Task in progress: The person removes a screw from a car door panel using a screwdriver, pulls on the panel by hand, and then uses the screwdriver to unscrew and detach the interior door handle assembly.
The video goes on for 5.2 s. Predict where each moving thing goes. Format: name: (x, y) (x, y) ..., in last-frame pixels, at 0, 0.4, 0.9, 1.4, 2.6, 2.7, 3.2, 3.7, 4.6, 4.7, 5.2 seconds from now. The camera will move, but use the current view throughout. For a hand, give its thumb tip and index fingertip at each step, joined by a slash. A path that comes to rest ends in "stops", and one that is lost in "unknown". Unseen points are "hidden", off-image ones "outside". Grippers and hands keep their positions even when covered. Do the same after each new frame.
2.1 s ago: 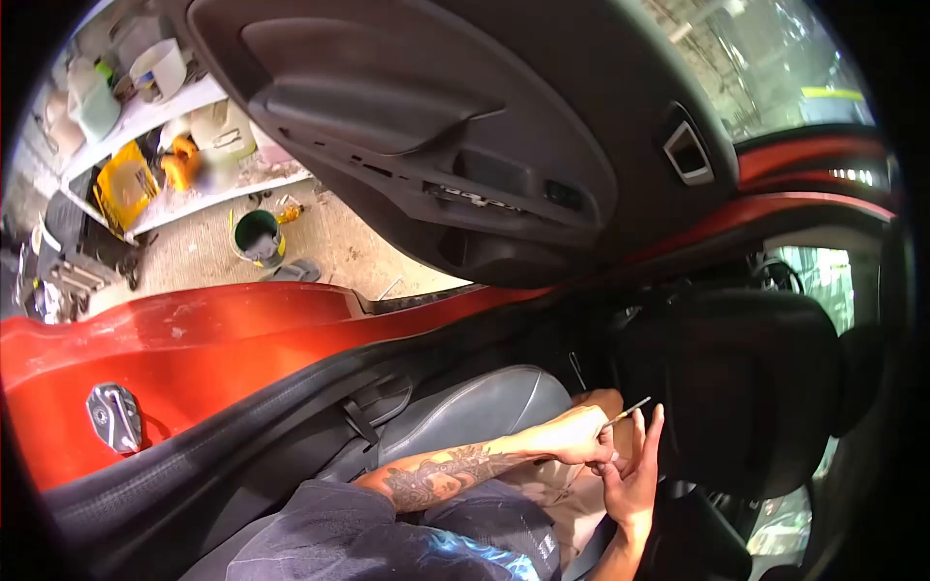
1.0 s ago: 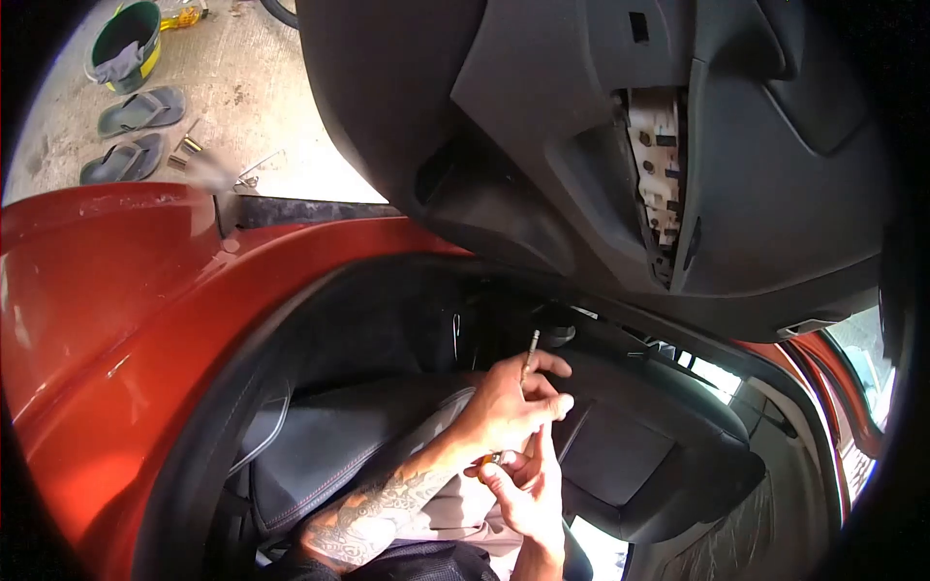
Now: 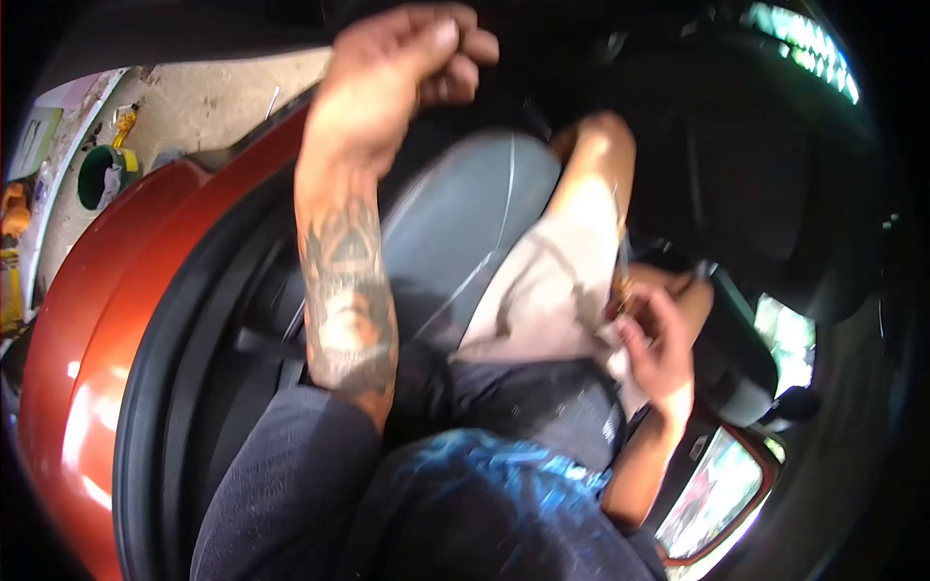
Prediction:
screwdriver with amber and black handle: (623, 279) (531, 202) (410, 152) (406, 142) (286, 121) (262, 117) (249, 116) (283, 119) (369, 32) (304, 19) outside
small dark screw: hidden (356, 15) (272, 19) (229, 32) (185, 70) (181, 72) (179, 74) (186, 61) hidden hidden hidden
left hand: (454, 26)/(469, 26) (325, 16)/(356, 4) (244, 30)/(276, 10) (205, 50)/(233, 23) (158, 100)/(191, 63) (151, 107)/(187, 66) (154, 101)/(187, 69) (187, 75)/(198, 62) outside unknown
right hand: (622, 322)/(623, 293) (564, 254)/(550, 218) (416, 196)/(425, 152) (404, 194)/(435, 151) (298, 175)/(305, 122) (265, 171)/(273, 122) (260, 129)/(269, 84) (298, 145)/(295, 102) (372, 102)/(386, 77) (298, 71)/(325, 53) (217, 21)/(256, 16)

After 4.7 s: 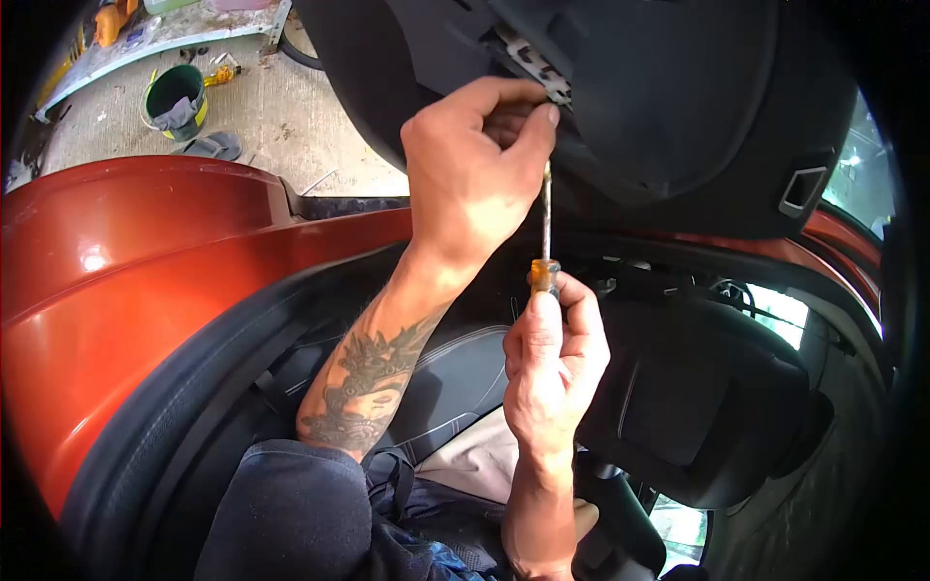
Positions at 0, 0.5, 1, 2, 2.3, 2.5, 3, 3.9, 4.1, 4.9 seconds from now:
screwdriver with amber and black handle: (545, 259) (521, 187) (504, 181) (505, 169) (504, 163) (502, 151) (503, 142) (504, 137) (507, 137) (502, 118)
left hand: (554, 110)/(538, 97) (488, 50)/(492, 43) (462, 72)/(482, 49) (453, 80)/(494, 36) (459, 71)/(497, 24) (462, 74)/(497, 29) (469, 73)/(492, 38) (477, 71)/(504, 34) (478, 77)/(506, 44) (462, 90)/(494, 34)
right hand: (537, 292)/(533, 277) (516, 215)/(508, 211) (502, 206)/(487, 204) (496, 187)/(485, 192) (497, 170)/(482, 174) (498, 158)/(485, 160) (509, 153)/(480, 159) (518, 146)/(484, 156) (516, 146)/(484, 158) (518, 125)/(475, 136)

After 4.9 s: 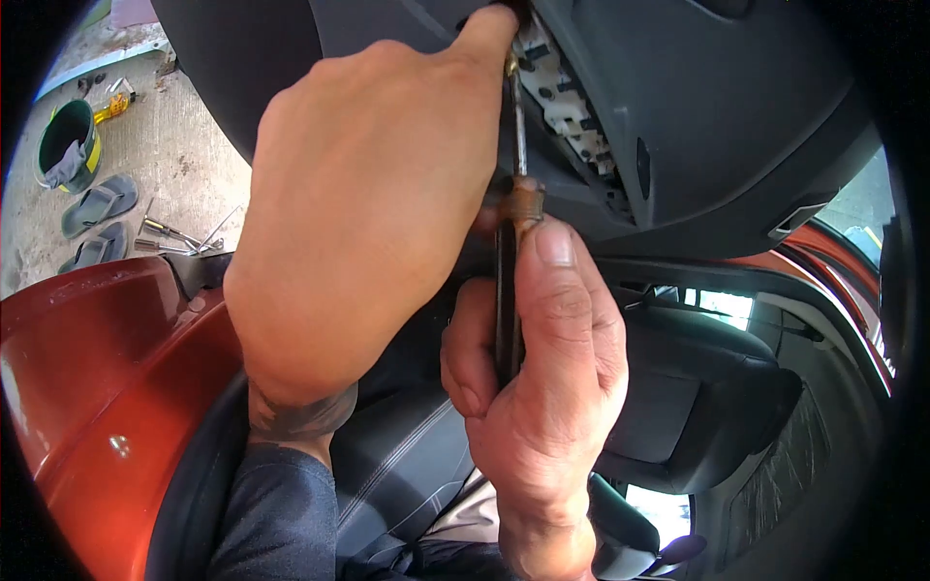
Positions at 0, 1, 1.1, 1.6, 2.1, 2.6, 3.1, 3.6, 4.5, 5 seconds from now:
screwdriver with amber and black handle: (523, 189) (532, 166) (540, 168) (529, 173) (540, 164) (553, 171) (556, 159) (574, 160) (570, 174) (564, 160)
left hand: (423, 118)/(482, 22) (452, 59)/(498, 17) (462, 64)/(499, 24) (471, 83)/(500, 26) (517, 64)/(512, 87) (544, 48)/(558, 87) (543, 38)/(565, 84) (536, 25)/(561, 64) (536, 59)/(579, 75) (554, 43)/(595, 83)
right hand: (569, 215)/(463, 216) (582, 197)/(477, 204) (580, 198)/(473, 211) (563, 206)/(472, 211) (625, 169)/(458, 172) (598, 211)/(468, 225) (535, 231)/(528, 187) (543, 250)/(655, 154) (534, 256)/(597, 223) (512, 198)/(572, 231)

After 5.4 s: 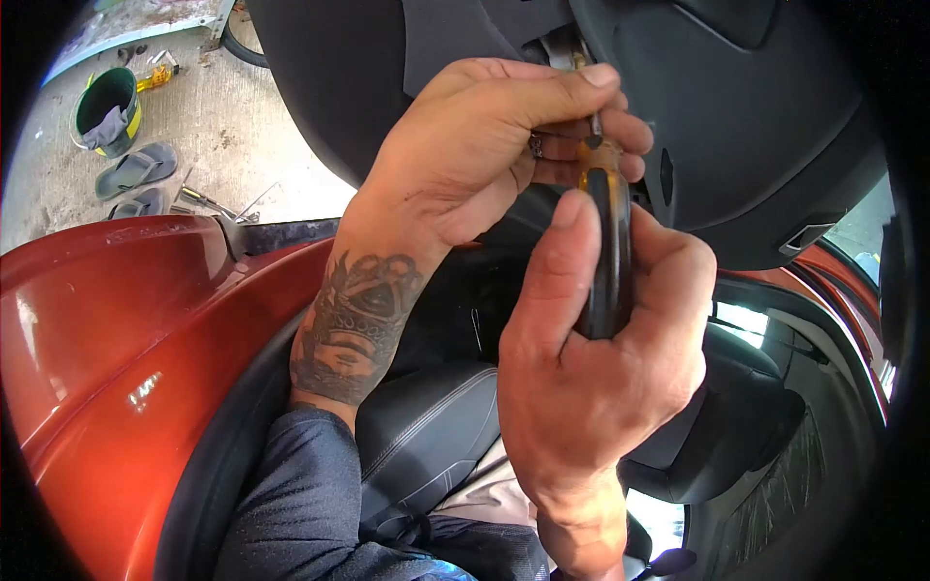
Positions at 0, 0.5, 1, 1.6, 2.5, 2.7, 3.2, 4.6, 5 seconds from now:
screwdriver with amber and black handle: (600, 166) (587, 170) (593, 161) (603, 164) (618, 154) (612, 168) (608, 167) (622, 167) (620, 167)
right hand: (566, 207)/(619, 217) (553, 223)/(612, 205) (569, 245)/(622, 178) (568, 209)/(623, 189) (615, 198)/(676, 197) (566, 220)/(659, 175) (545, 234)/(607, 206) (610, 198)/(646, 192) (612, 209)/(646, 205)

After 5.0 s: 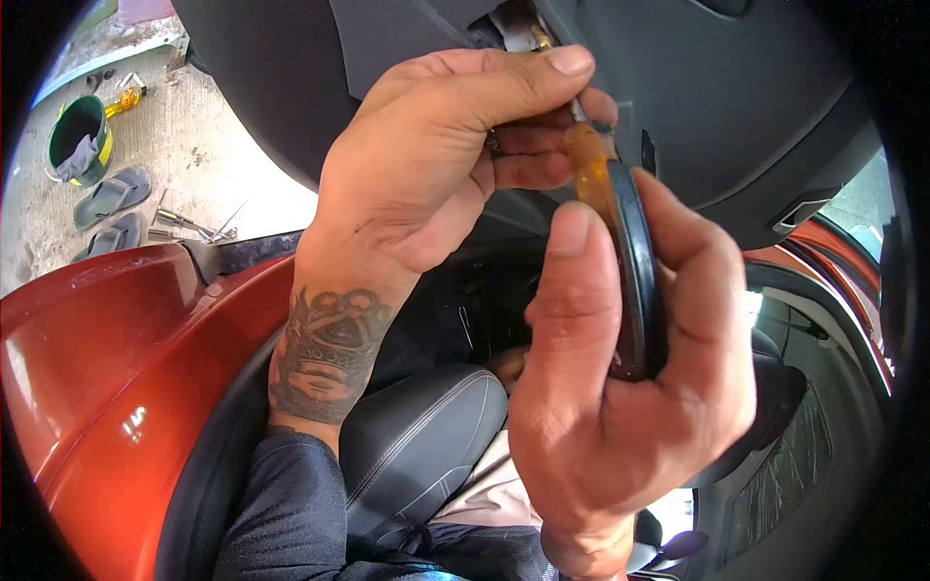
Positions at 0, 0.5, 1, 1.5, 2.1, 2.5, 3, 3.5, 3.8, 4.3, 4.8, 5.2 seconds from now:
screwdriver with amber and black handle: (590, 154) (601, 154) (572, 157) (563, 162) (552, 165) (541, 188) (529, 174) (539, 166) (538, 165) (544, 165) stops
left hand: (554, 48)/(582, 86) (551, 56)/(583, 73) (542, 56)/(568, 66) (562, 93)/(558, 115) (486, 77)/(509, 31) (497, 86)/(517, 38) (502, 89)/(517, 34) (502, 92)/(510, 33) (500, 93)/(508, 33) (511, 96)/(506, 36) (533, 94)/(513, 33) (531, 102)/(521, 48)
right hand: (580, 208)/(625, 197) (688, 184)/(572, 216) (669, 180)/(527, 200) (663, 186)/(519, 200) (614, 208)/(517, 208) (577, 237)/(512, 215) (542, 233)/(510, 204) (570, 223)/(511, 192) (563, 223)/(508, 196) (536, 211)/(528, 202) (528, 224)/(537, 210) (540, 209)/(542, 205)

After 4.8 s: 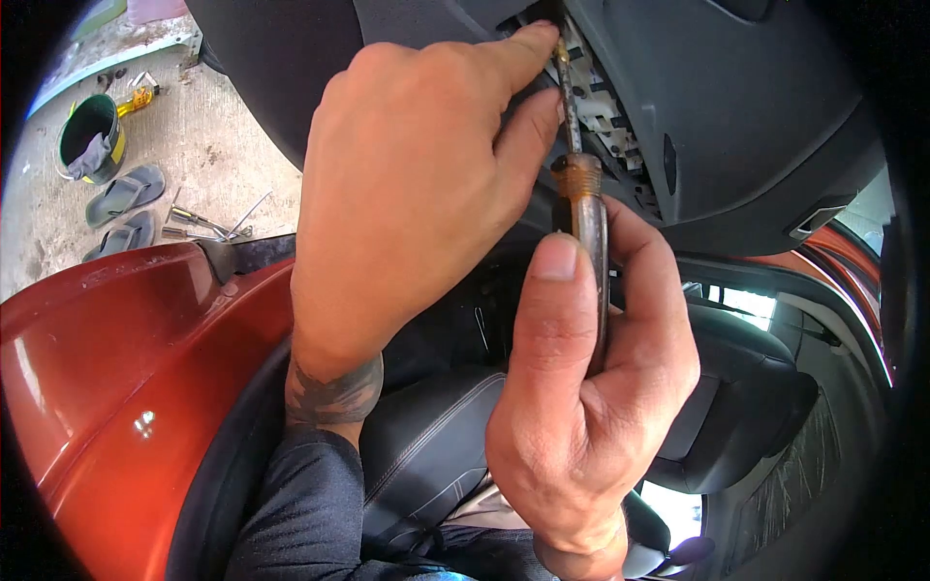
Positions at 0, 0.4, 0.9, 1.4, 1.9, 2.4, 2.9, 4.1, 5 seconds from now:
screwdriver with amber and black handle: (578, 174) (583, 174) (590, 173) (618, 163) (618, 158) (604, 158) (600, 141) (618, 140) (615, 129)
left hand: (565, 99)/(543, 35) (563, 107)/(550, 50) (581, 55)/(562, 91) (598, 60)/(629, 97) (591, 51)/(630, 88) (576, 58)/(613, 85) (561, 33)/(608, 59) (571, 42)/(606, 70) (558, 12)/(632, 65)
right hand: (565, 235)/(569, 218) (579, 221)/(575, 214) (617, 220)/(564, 192) (673, 234)/(554, 135) (615, 249)/(672, 165) (585, 238)/(626, 175) (579, 229)/(644, 138) (598, 206)/(674, 189) (580, 225)/(655, 164)

